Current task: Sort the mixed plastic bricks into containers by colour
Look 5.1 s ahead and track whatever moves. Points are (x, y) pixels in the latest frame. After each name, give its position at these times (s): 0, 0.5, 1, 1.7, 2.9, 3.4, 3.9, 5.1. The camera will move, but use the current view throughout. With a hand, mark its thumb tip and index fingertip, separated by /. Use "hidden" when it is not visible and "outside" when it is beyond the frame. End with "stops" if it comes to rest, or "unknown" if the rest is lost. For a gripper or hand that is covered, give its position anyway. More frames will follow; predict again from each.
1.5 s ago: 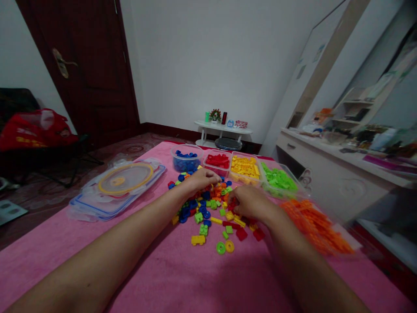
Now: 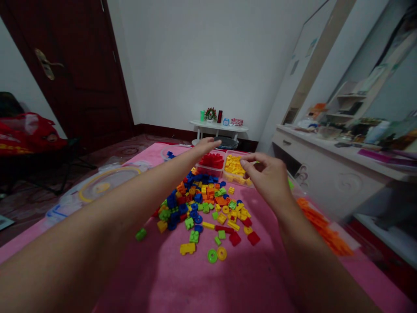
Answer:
clear container of orange bricks: (324, 228) (324, 228) (324, 228) (324, 228) (324, 228) (324, 228) hidden (288, 220)
handful of orange bricks: hidden hidden hidden hidden (213, 184) (299, 172) hidden hidden
right hand: (243, 162)/(239, 163) (228, 205)/(228, 203) (223, 202)/(221, 200) (224, 194)/(222, 193) (213, 182)/(216, 182) (293, 171)/(296, 173) unknown

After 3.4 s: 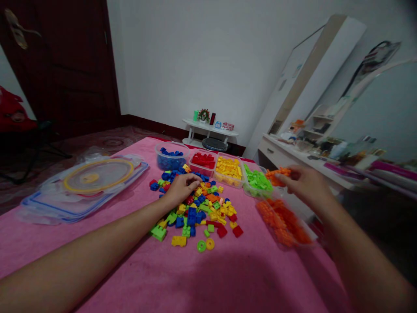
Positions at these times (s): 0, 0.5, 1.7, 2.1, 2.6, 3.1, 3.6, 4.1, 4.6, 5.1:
clear container of orange bricks: (284, 223) hidden (267, 214) stops
left hand: (200, 183)/(203, 183) (200, 183)/(202, 184) (199, 182)/(201, 182) (196, 176)/(199, 176) (187, 187)/(193, 188) (178, 200)/(181, 198) (176, 196)/(180, 198) (200, 198)/(202, 196) (200, 197)/(201, 198) (200, 198)/(199, 198)

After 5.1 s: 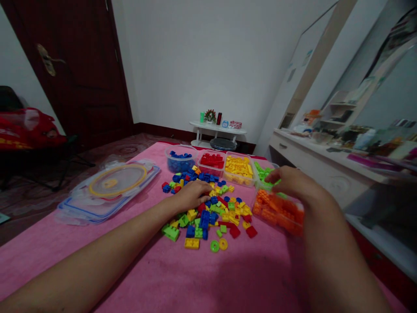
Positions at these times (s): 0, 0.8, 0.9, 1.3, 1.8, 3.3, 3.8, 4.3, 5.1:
handful of green bricks: hidden (223, 190) (221, 190) (221, 190) (268, 175) hidden hidden hidden hidden
left hand: (211, 198)/(209, 199) (215, 196)/(218, 196) (216, 202)/(219, 203) (213, 209)/(216, 204) (213, 209)/(221, 199) (211, 205)/(211, 206) (211, 205)/(212, 206) (212, 206)/(211, 206) (186, 202)/(188, 200)
right hand: (273, 185)/(266, 181) (222, 192)/(218, 186) (220, 194)/(218, 187) (222, 191)/(222, 188) (267, 170)/(272, 162) (273, 181)/(272, 180) (237, 155)/(236, 152) (227, 193)/(221, 188) (220, 185)/(219, 180)

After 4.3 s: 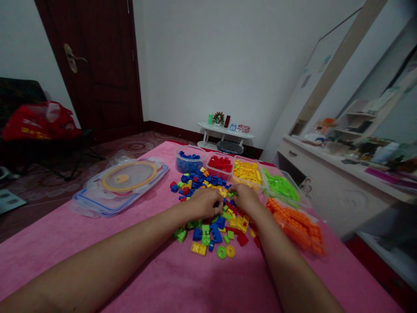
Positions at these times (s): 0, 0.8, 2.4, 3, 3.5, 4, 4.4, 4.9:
handful of yellow bricks: hidden hidden hidden hidden hidden hidden (229, 204) (229, 188)
left hand: (220, 211)/(219, 211) (194, 204)/(196, 202) (224, 197)/(228, 192) (229, 216)/(234, 214) (229, 219)/(234, 221) (228, 220)/(236, 224) (226, 203)/(235, 205) (204, 178)/(213, 175)
right hand: (235, 198)/(229, 193) (229, 190)/(228, 185) unknown

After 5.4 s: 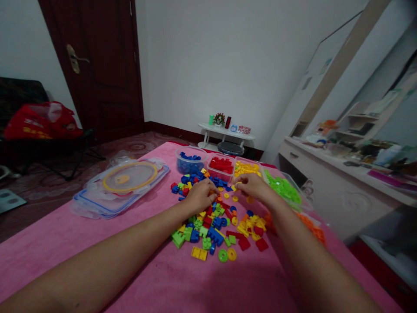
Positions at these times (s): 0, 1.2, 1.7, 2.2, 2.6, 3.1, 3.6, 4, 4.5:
left hand: (213, 195)/(219, 195) (214, 194)/(219, 195) (214, 194)/(219, 195) (214, 194)/(219, 195) (215, 195)/(219, 196) (212, 192)/(216, 190) (205, 191)/(206, 192) (208, 213)/(208, 209) (183, 209)/(185, 203)
right hand: (237, 185)/(233, 185) (240, 166)/(240, 166) (237, 166)/(238, 166) (268, 159)/(271, 160) (270, 223)/(248, 211) (229, 209)/(227, 209) (222, 197)/(222, 195) (224, 198)/(222, 195) (217, 203)/(219, 201)

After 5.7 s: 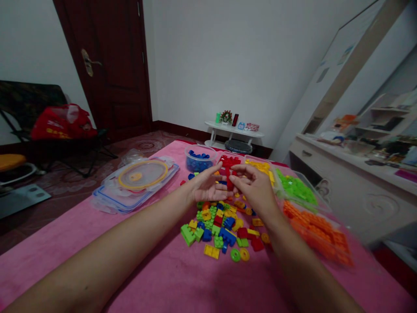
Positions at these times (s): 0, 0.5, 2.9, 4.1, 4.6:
cluster of red bricks: (228, 170) (200, 156) hidden hidden hidden
left hand: (226, 166)/(231, 179) (204, 148)/(203, 154) unknown
right hand: (231, 176)/(232, 169) (184, 212)/(181, 199) (286, 147)/(283, 143) (255, 161)/(250, 159) (240, 174)/(235, 173)

